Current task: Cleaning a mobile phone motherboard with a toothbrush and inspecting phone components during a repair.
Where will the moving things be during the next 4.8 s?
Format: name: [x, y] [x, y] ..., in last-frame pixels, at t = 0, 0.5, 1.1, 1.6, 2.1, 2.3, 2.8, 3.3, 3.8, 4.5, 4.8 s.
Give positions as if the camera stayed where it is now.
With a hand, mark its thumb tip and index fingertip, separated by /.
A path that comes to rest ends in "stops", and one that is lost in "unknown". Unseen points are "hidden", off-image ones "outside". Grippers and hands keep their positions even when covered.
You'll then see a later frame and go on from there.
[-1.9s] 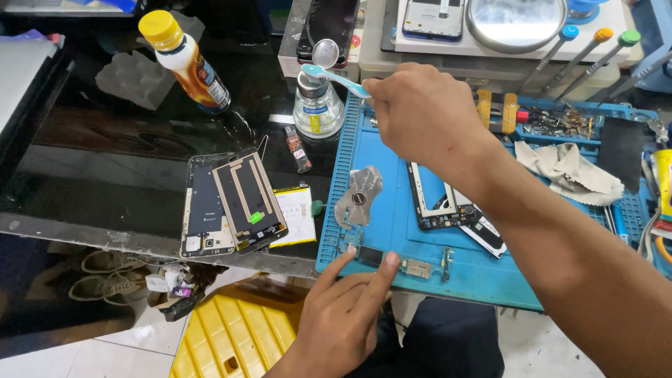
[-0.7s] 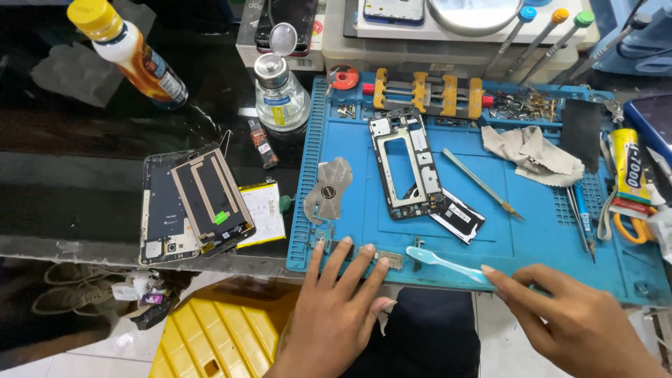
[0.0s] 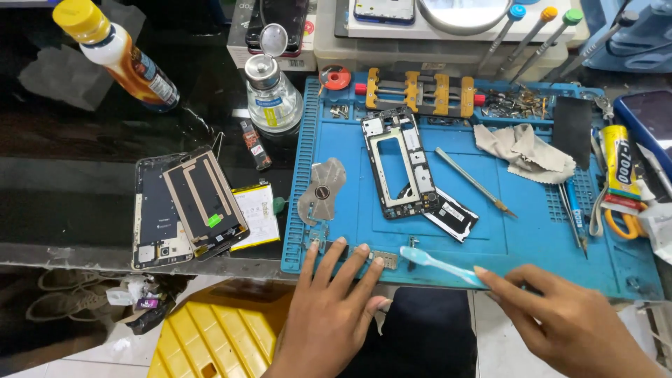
light blue and white toothbrush: [467, 276] [470, 281] [472, 263] [478, 272] [469, 273] [464, 269] [530, 263] [538, 194] [521, 190] stops
blue-green phone motherboard: [372, 257] [372, 258] [372, 259] [372, 258] [373, 258] [373, 257] [378, 265] [386, 272] [447, 257] [439, 199] [494, 153]
left hand: [386, 299]/[381, 262] [385, 300]/[382, 262] [383, 299]/[381, 263] [385, 298]/[381, 263] [385, 295]/[380, 262] [385, 292]/[382, 262] [372, 279]/[379, 265] [372, 277]/[392, 268] [429, 259]/[440, 249] [466, 214]/[461, 214] [426, 218]/[446, 206]
right hand: [508, 304]/[479, 267] [508, 309]/[483, 271] [505, 292]/[483, 254] [517, 306]/[491, 267] [510, 305]/[481, 272] [503, 302]/[475, 266] [569, 307]/[553, 259] [546, 217]/[554, 196] [464, 298]/[473, 249] [464, 230]/[463, 211] [489, 209]/[493, 187]

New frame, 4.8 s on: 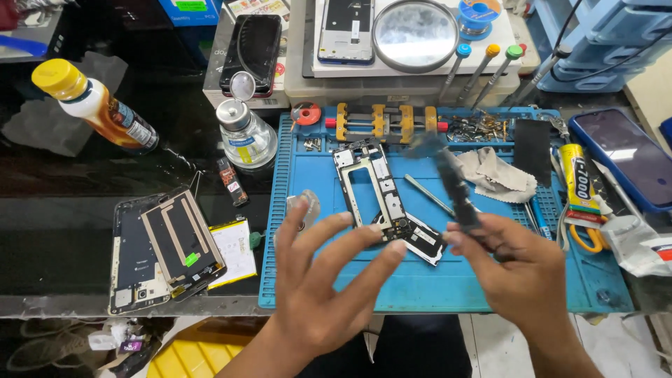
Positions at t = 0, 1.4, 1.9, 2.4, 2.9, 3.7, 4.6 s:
blue-green phone motherboard: [454, 184] [533, 166] [529, 43] [475, 78] [449, 91] [411, 128] [388, 139]
black and silver phone midframe: [371, 191] [367, 168] [366, 135] [354, 142] [327, 151] [349, 152] [359, 159]
left hand: [382, 257]/[399, 245] [400, 182]/[355, 126] [337, 100]/[398, 96] [309, 103]/[381, 104] [289, 106]/[330, 99] [323, 108]/[337, 114] [296, 105]/[350, 104]
right hand: [454, 238]/[456, 216] [519, 243]/[524, 222] [499, 124]/[509, 102] [458, 150]/[469, 124] [441, 159]/[450, 129] [428, 188]/[429, 149] [414, 194]/[414, 158]

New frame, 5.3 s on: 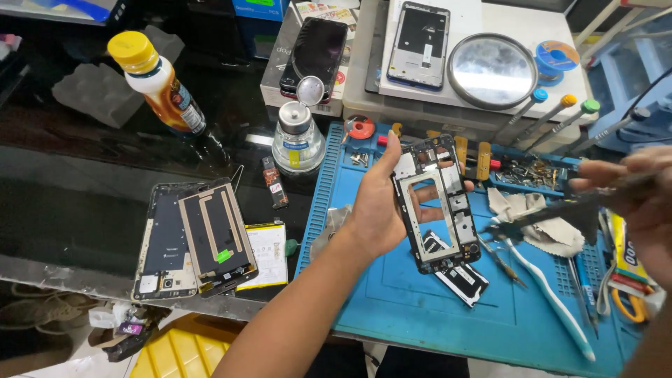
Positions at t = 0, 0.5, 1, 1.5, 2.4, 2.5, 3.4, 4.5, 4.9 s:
blue-green phone motherboard: [583, 205] [480, 214] [514, 205] [527, 196] [639, 200] [634, 200] [580, 200] [459, 201] [459, 203]
black and silver phone midframe: [436, 204] [432, 209] [435, 205] [432, 203] [430, 198] [431, 198] [419, 189] [429, 208] [430, 208]
left hand: [392, 133]/[452, 157] [392, 135]/[447, 150] [387, 135]/[448, 152] [381, 134]/[443, 151] [382, 132]/[440, 149] [383, 133]/[442, 150] [375, 117]/[442, 145] [400, 131]/[458, 158] [397, 127]/[460, 157]
right hand: [644, 162]/[616, 162] [476, 195]/[485, 154] [524, 181]/[539, 116] [555, 270]/[559, 249] [671, 233]/[661, 246] unknown

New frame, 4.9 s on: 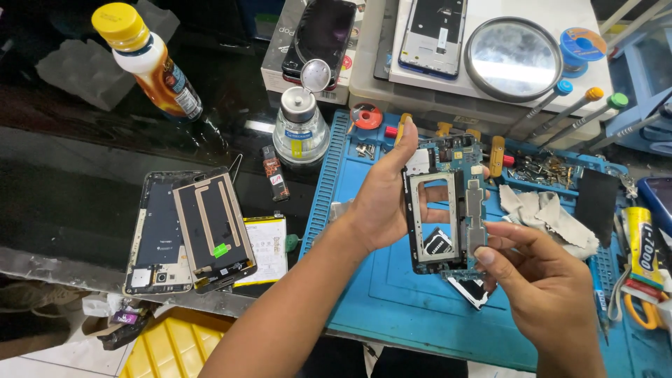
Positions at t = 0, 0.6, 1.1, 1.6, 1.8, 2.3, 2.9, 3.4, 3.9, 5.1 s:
blue-green phone motherboard: [472, 202] [472, 202] [471, 200] [472, 201] [472, 202] [472, 204] [465, 190] [460, 185] [454, 179] [465, 184]
black and silver phone midframe: [443, 207] [444, 207] [445, 209] [446, 211] [446, 212] [447, 213] [441, 196] [439, 191] stops
left hand: [411, 118]/[478, 152] [420, 124]/[475, 157] [419, 126]/[478, 166] [415, 123]/[482, 164] [417, 125]/[479, 166] [422, 127]/[479, 162] [389, 117]/[465, 143] [450, 149]/[466, 147] [445, 145]/[458, 141] [440, 142]/[464, 147]
right hand: [482, 256]/[485, 229] [475, 251]/[485, 220] [472, 243]/[483, 209] [479, 239]/[487, 208] [477, 234]/[483, 205] [480, 235]/[490, 203] [482, 245]/[484, 205] [478, 248]/[482, 207] [480, 259]/[502, 205] [495, 235]/[492, 192]

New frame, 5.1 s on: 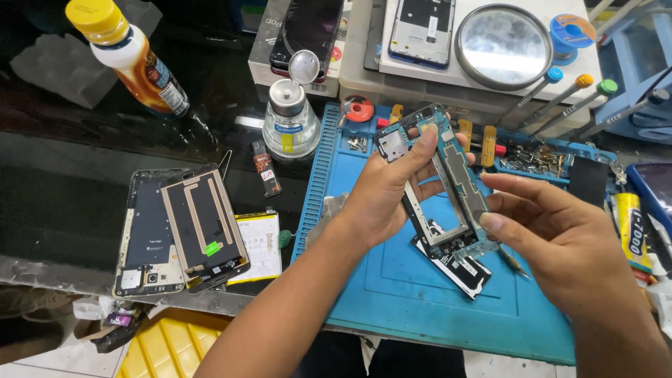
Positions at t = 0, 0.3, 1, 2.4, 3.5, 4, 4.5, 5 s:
blue-green phone motherboard: [458, 174] [520, 149] [500, 157] [462, 166] [455, 171] [462, 183] [453, 189] [461, 186]
black and silver phone midframe: [430, 181] [431, 174] [430, 174] [435, 177] [434, 179] [438, 190] [431, 196] [437, 193]
left hand: [431, 132]/[456, 137] [408, 122]/[453, 128] [403, 122]/[452, 129] [395, 125]/[442, 126] [416, 123]/[460, 137] [458, 152]/[467, 153] [455, 153]/[442, 151] [467, 169]/[460, 163]
right hand: [488, 224]/[484, 182] [529, 214]/[535, 180] [505, 214]/[515, 185] [486, 210]/[497, 190] [470, 221]/[484, 187] [476, 223]/[478, 203] [464, 232]/[463, 212] [472, 226]/[471, 201]

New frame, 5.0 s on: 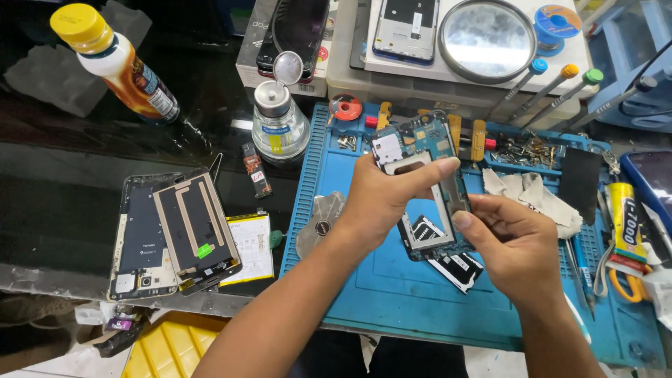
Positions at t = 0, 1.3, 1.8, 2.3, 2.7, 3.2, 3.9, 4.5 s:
blue-green phone motherboard: [447, 181] [413, 150] [392, 212] [420, 243] [429, 257] stops
black and silver phone midframe: [424, 188] [398, 168] [385, 229] [416, 264] [425, 278] stops
black phone battery with white edges: [449, 259] [526, 245] [536, 226] stops
blue-handled tweezers: [582, 269] [582, 269] [582, 269] [582, 269] [580, 253] [580, 249] [628, 260] [635, 237]
left hand: [450, 163]/[445, 158] [400, 131]/[392, 125] [359, 215]/[352, 200] [373, 240]/[381, 237] [391, 265]/[370, 227] [484, 334]/[479, 301] [489, 342]/[476, 295] [489, 362]/[480, 305]
right hand: [461, 220]/[459, 195] [529, 265]/[537, 242] [561, 262]/[569, 232] [586, 282]/[599, 257] [568, 272]/[582, 241] [569, 266]/[589, 232] [615, 265]/[640, 230] [629, 232]/[641, 213]

